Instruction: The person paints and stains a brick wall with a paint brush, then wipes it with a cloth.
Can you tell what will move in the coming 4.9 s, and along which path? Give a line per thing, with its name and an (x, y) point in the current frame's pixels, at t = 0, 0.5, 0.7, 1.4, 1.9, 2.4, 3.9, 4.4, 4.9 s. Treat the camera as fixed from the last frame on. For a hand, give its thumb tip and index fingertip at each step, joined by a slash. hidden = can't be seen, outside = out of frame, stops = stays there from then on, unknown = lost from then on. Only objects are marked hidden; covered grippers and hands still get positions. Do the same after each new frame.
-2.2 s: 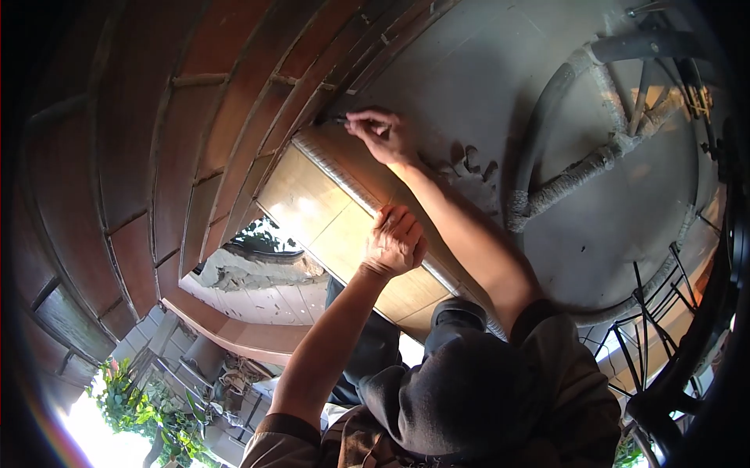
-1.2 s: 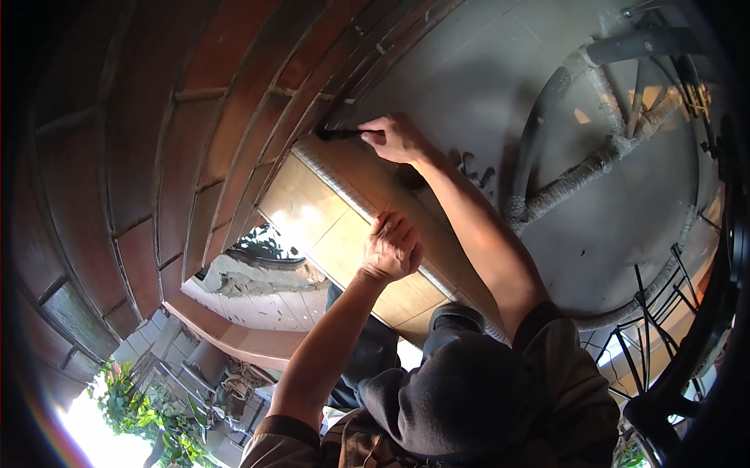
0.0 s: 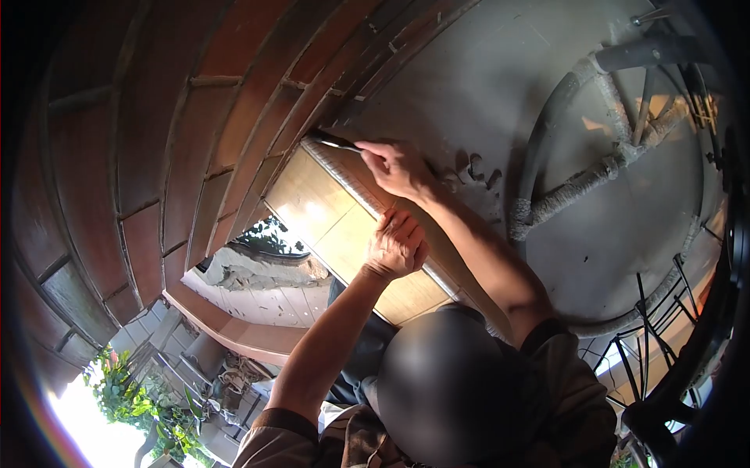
small black-handled paint brush: (340, 143) (334, 143) (392, 84) (349, 133) (367, 127) (372, 108) (394, 88) (472, 11) (459, 28)
right hand: (363, 158)/(359, 148) (360, 154)/(356, 144) (412, 105)/(410, 97) (368, 153)/(364, 144) (385, 136)/(381, 130) (388, 119)/(385, 114) (408, 94)/(403, 98) (468, 27)/(464, 29) (460, 44)/(457, 47)

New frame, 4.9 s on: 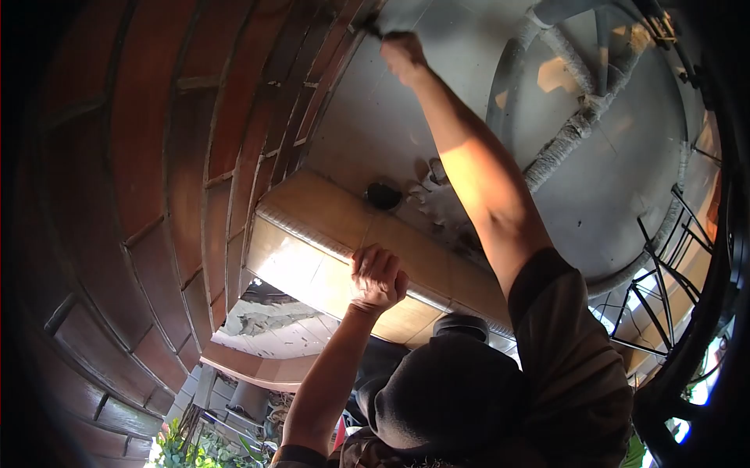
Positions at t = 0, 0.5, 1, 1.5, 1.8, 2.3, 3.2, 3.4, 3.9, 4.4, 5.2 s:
small black-handled paint brush: (376, 32) (337, 118) (343, 101) (326, 143) (349, 76) (332, 138) (374, 24) (326, 142) outside (396, 9) (324, 150)
right hand: (383, 49)/(380, 53) (349, 127)/(344, 129) (351, 110)/(349, 114) (333, 145)/(335, 149) (359, 90)/(355, 95) (347, 145)/(348, 150) (377, 42)/(370, 37) (351, 144)/(341, 137) outside (398, 28)/(393, 31) (338, 153)/(337, 155)

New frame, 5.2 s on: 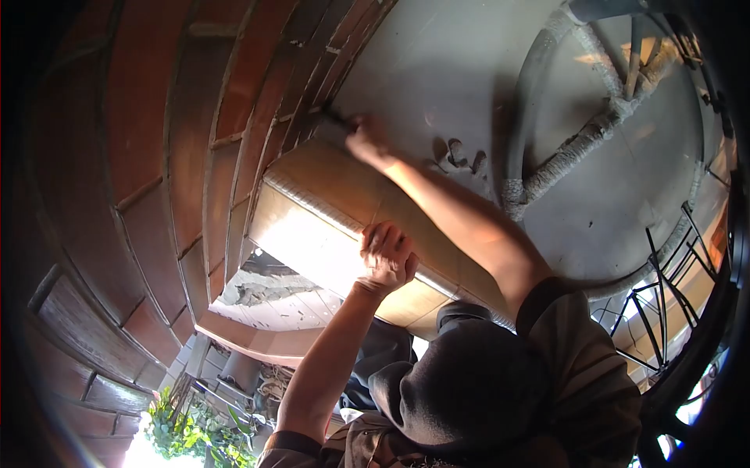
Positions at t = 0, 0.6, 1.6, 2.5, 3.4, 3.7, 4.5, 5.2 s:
small black-handled paint brush: (340, 119) (330, 128) (324, 150) (246, 225) (277, 198) (325, 69) (269, 222) (222, 232)
left hand: (409, 252)/(407, 247) (408, 253)/(406, 246) (371, 228)/(364, 223) (355, 226)/(354, 214) (372, 225)/(362, 211) (370, 229)/(366, 223) (373, 228)/(367, 208) (371, 234)/(367, 225)
right hand: (354, 124)/(353, 126) (349, 130)/(347, 129) (332, 144)/(339, 157) (272, 209)/(269, 209) (303, 209)/(302, 210) (345, 103)/(343, 96) (283, 231)/(278, 225) (263, 240)/(264, 238)

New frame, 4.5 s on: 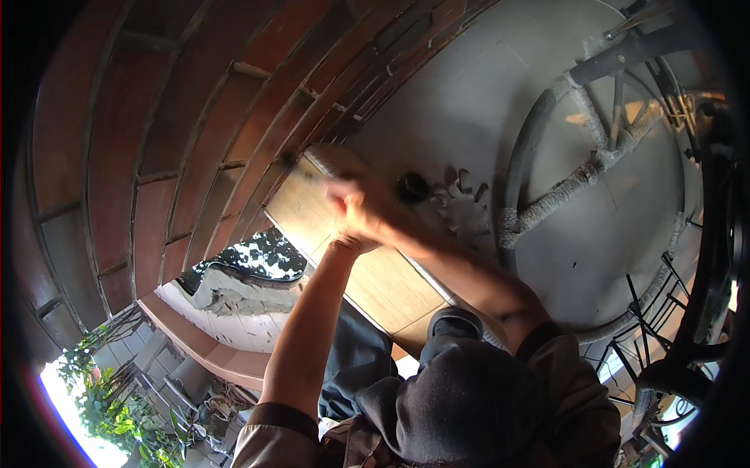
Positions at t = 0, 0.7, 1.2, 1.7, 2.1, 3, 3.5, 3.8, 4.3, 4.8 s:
small black-handled paint brush: (309, 175) (275, 158) (251, 224) (248, 234) (415, 59) (267, 206) (256, 218) (437, 28) (335, 58) (285, 109)
right hand: (320, 186)/(316, 182) (309, 177)/(310, 177) (298, 214)/(300, 198) (281, 250)/(268, 232) (414, 95)/(411, 92) (307, 208)/(304, 201) (295, 212)/(304, 189) (432, 62)/(424, 60) (378, 74)/(373, 68) (346, 123)/(345, 125)

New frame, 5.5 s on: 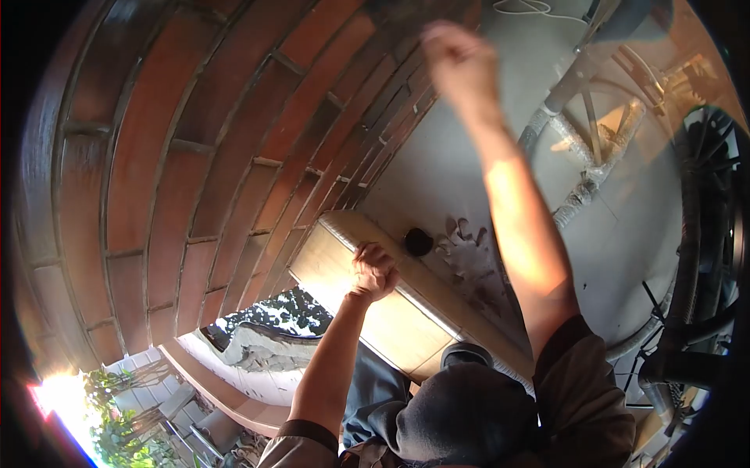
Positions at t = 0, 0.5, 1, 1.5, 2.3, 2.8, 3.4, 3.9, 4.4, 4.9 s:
small black-handled paint brush: (410, 23) (231, 189) (227, 276) (315, 43) outside outside outside outside (144, 182) (138, 338)
right hand: (428, 46)/(422, 44) (287, 195)/(277, 189) (284, 227)/(278, 209) (354, 91)/(348, 94) outside outside/(382, 9) outside outside (172, 199)/(164, 175) (174, 366)/(153, 330)

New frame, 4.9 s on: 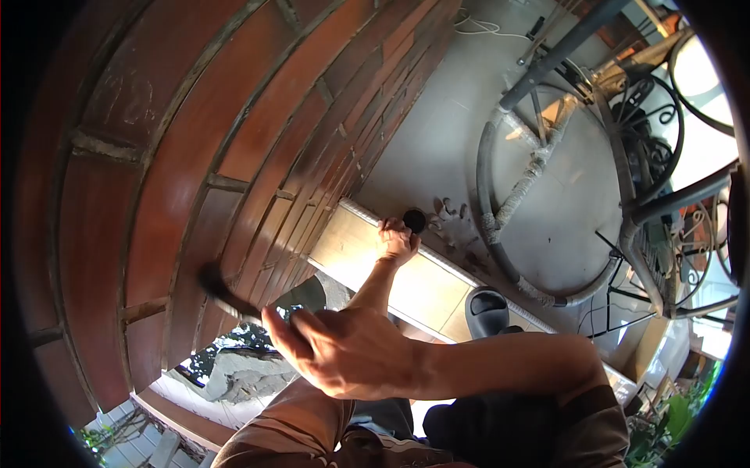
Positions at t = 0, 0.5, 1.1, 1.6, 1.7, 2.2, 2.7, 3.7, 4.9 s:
small black-handled paint brush: (238, 304) (221, 298) (496, 245) (485, 242) (485, 241) (483, 241) (474, 239) (430, 223) (434, 227)
left hand: (414, 237)/(405, 238) (414, 237)/(406, 237) (412, 236)/(407, 238) (411, 229)/(409, 231) (411, 229)/(410, 228) (409, 230)/(417, 224) (410, 234)/(411, 231) stops
right hand: (301, 325)/(279, 277) (302, 313)/(278, 272) (486, 267)/(495, 257) (478, 264)/(490, 253) (479, 263)/(491, 252) (478, 262)/(490, 251) (475, 262)/(482, 249) (438, 229)/(439, 236) (439, 230)/(441, 238)

